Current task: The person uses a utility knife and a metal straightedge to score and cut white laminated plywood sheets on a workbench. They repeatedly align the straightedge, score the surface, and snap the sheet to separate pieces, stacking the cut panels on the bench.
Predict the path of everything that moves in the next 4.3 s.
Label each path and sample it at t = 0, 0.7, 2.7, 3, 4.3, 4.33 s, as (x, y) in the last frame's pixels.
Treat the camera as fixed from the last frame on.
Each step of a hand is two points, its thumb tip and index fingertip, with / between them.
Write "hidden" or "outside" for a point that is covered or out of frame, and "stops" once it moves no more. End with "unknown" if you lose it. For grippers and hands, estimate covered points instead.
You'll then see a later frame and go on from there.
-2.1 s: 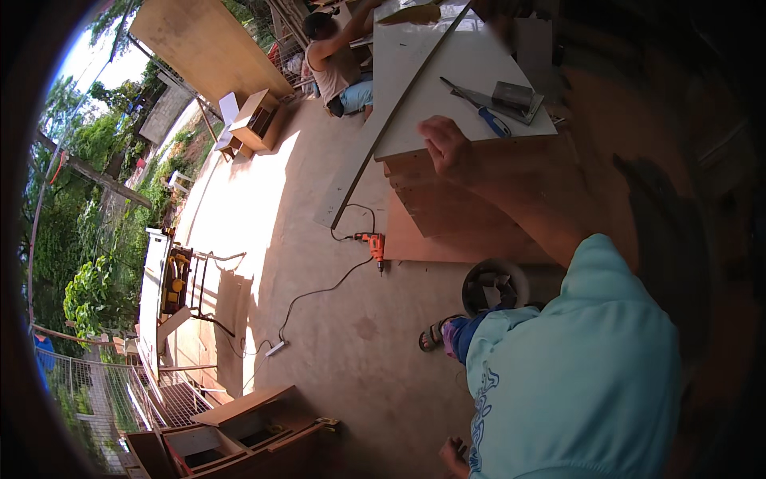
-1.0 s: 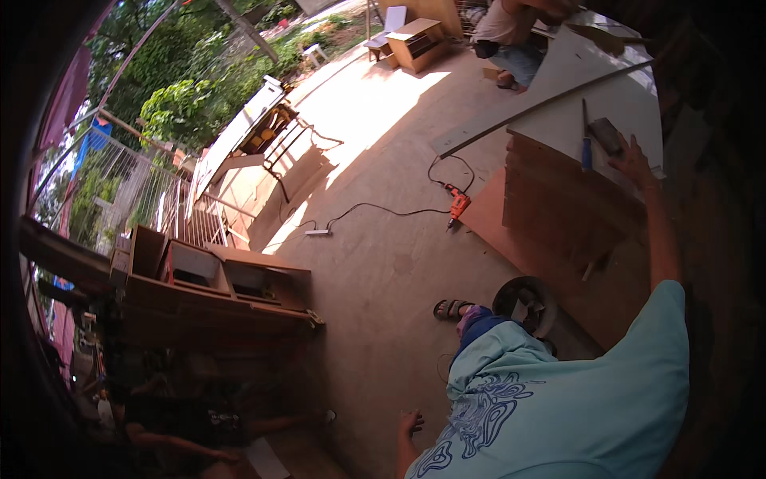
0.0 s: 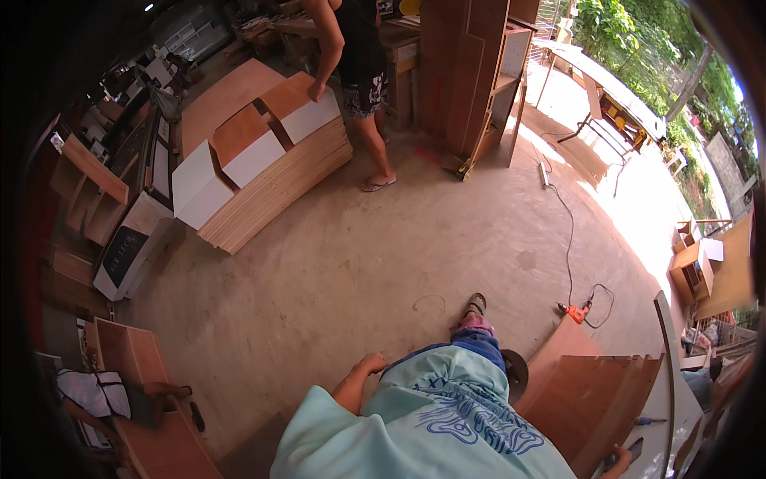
metal try square: (633, 450) hidden (322, 262) (359, 257) (319, 195) (310, 195)
small gray sandpaper piece: (610, 461) hidden (279, 261) (303, 241) (281, 187) (274, 188)
left hand: (386, 366)/(381, 370) (382, 365)/(377, 372) (313, 398)/(319, 402) (266, 378)/(268, 384) (269, 322)/(274, 326) (268, 326)/(273, 329)
right hand: (624, 446)/(626, 454) (633, 428)/(636, 432) (323, 259)/(322, 264) (366, 254)/(366, 263) (315, 198)/(319, 201) (310, 196)/(313, 201)

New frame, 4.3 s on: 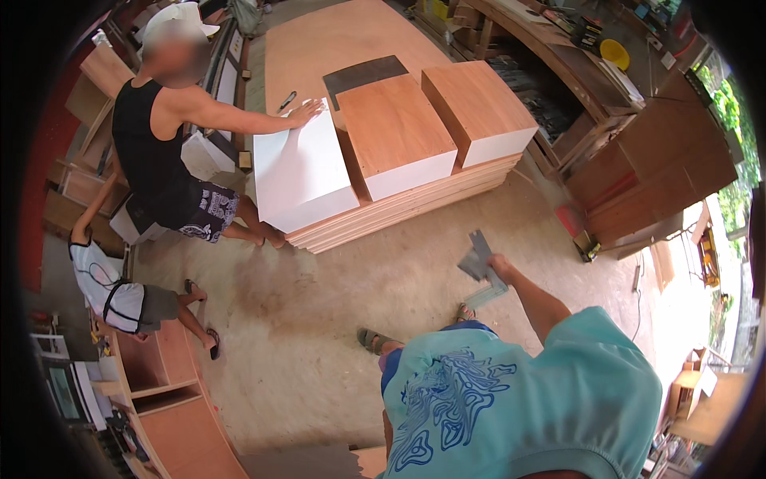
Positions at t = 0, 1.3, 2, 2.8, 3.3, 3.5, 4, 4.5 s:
metal try square: (491, 266) (311, 274) (302, 312) (281, 326) (269, 334) (265, 337) hidden hidden
left hand: (391, 396)/(392, 396) (285, 383)/(285, 383) (221, 324)/(222, 330) (223, 276)/(223, 279) (254, 154)/(257, 154) (273, 132)/(273, 131) (294, 126)/(292, 133) (343, 118)/(345, 118)
right hand: (487, 263)/(485, 267) (306, 281)/(316, 281) (299, 316)/(307, 320) (245, 366)/(251, 368) (252, 360)/(257, 361) (251, 346)/(255, 348) (210, 312)/(215, 313) (190, 291)/(194, 293)

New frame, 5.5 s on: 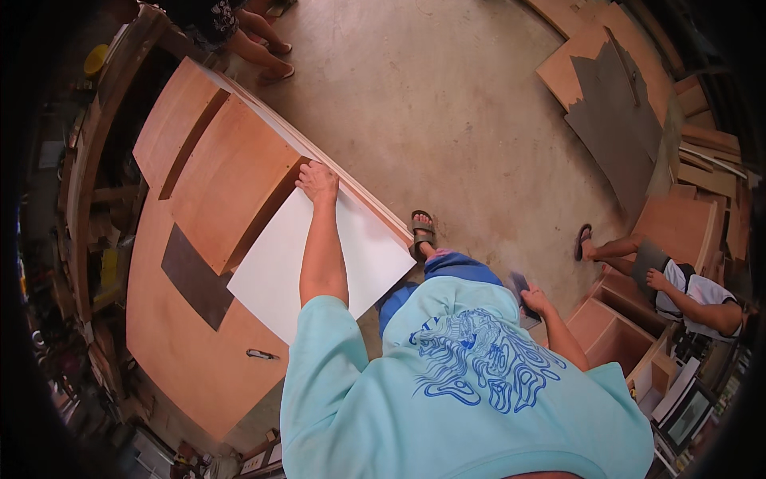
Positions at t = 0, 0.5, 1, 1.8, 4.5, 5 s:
metal try square: (524, 295) (523, 256) (506, 228) (407, 191) hidden hidden
small gray sandpaper piece: hidden (508, 258) (478, 241) (395, 197) (278, 347) (278, 347)
left hand: (328, 169)/(315, 168) (389, 227)/(380, 222) (412, 276)/(411, 282) (344, 314)/(351, 314) outside outside
right hand: (524, 295)/(519, 289) (520, 253)/(515, 247) (513, 232)/(509, 229) (406, 195)/(397, 190) unknown

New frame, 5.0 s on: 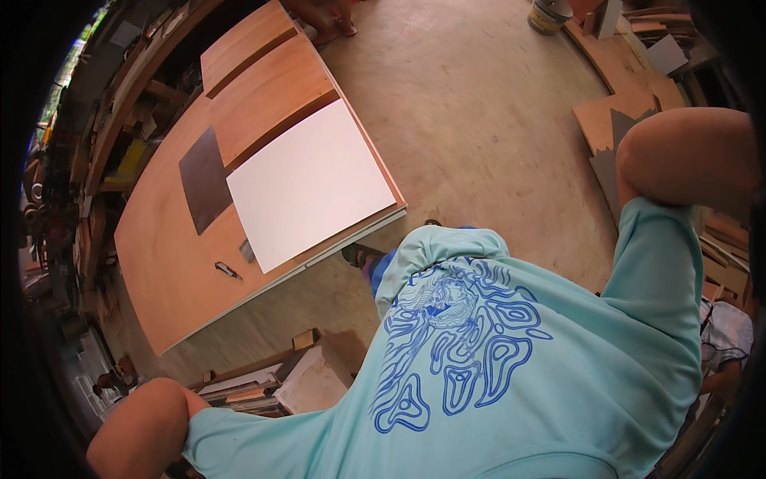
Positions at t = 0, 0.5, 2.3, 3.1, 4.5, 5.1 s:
metal try square: hidden hidden (497, 132) (485, 154) (338, 254) (278, 245)

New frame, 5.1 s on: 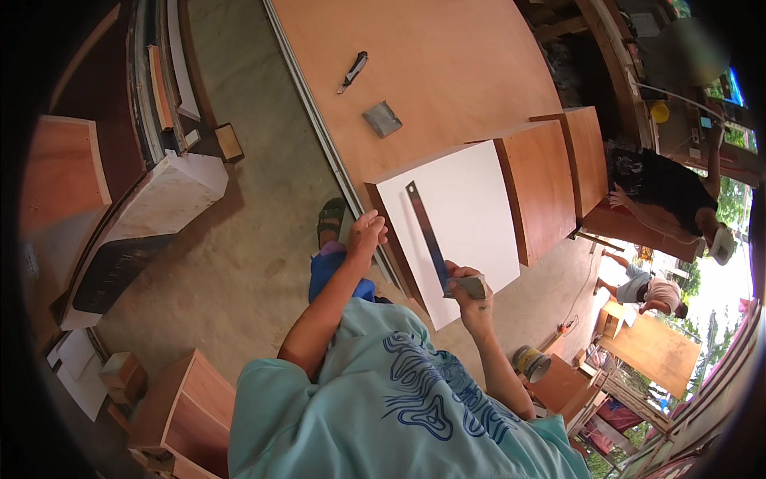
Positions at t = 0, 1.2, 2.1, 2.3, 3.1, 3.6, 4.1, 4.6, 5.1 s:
metal try square: (436, 254) (430, 222) (445, 244) (440, 249) (417, 226) (409, 221) (408, 222) (409, 225) (414, 250)
left hand: (386, 220)/(385, 214) (388, 191)/(380, 197) (395, 183)/(389, 182) (395, 180)/(389, 181) (370, 174)/(378, 178) (376, 167)/(381, 180) (379, 165)/(380, 186) (379, 164)/(379, 190) (371, 206)/(370, 222)
right hand: (454, 283)/(455, 274) (444, 247)/(444, 239) (457, 273)/(457, 265) (452, 278)/(452, 269) (431, 242)/(429, 232) (424, 236)/(422, 228) (424, 239)/(423, 231) (424, 239)/(423, 233) (416, 251)/(416, 246)

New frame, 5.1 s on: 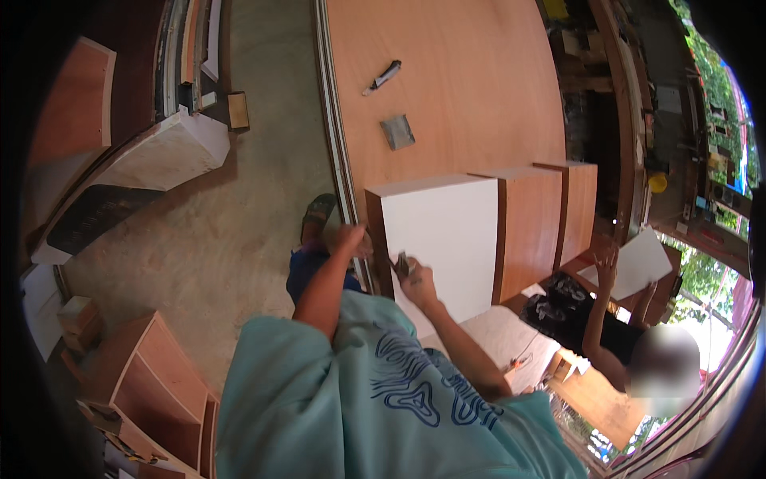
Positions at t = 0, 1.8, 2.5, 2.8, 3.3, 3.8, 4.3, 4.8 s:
metal try square: (401, 266) (420, 249) (421, 267) (419, 273) (417, 276) (416, 284) (418, 310) (407, 365)
left hand: (366, 212)/(360, 226) (359, 206)/(361, 204) (386, 167)/(386, 168) (375, 178)/(378, 177) (373, 166)/(374, 164) (405, 154)/(399, 165) (431, 337)/(444, 320) (424, 350)/(420, 327)
right hand: (402, 267)/(403, 262) (431, 270)/(433, 265) (429, 292)/(433, 286) (425, 300)/(429, 293) (420, 305)/(425, 299) (414, 312)/(420, 306) (428, 332)/(425, 314) (407, 381)/(401, 357)

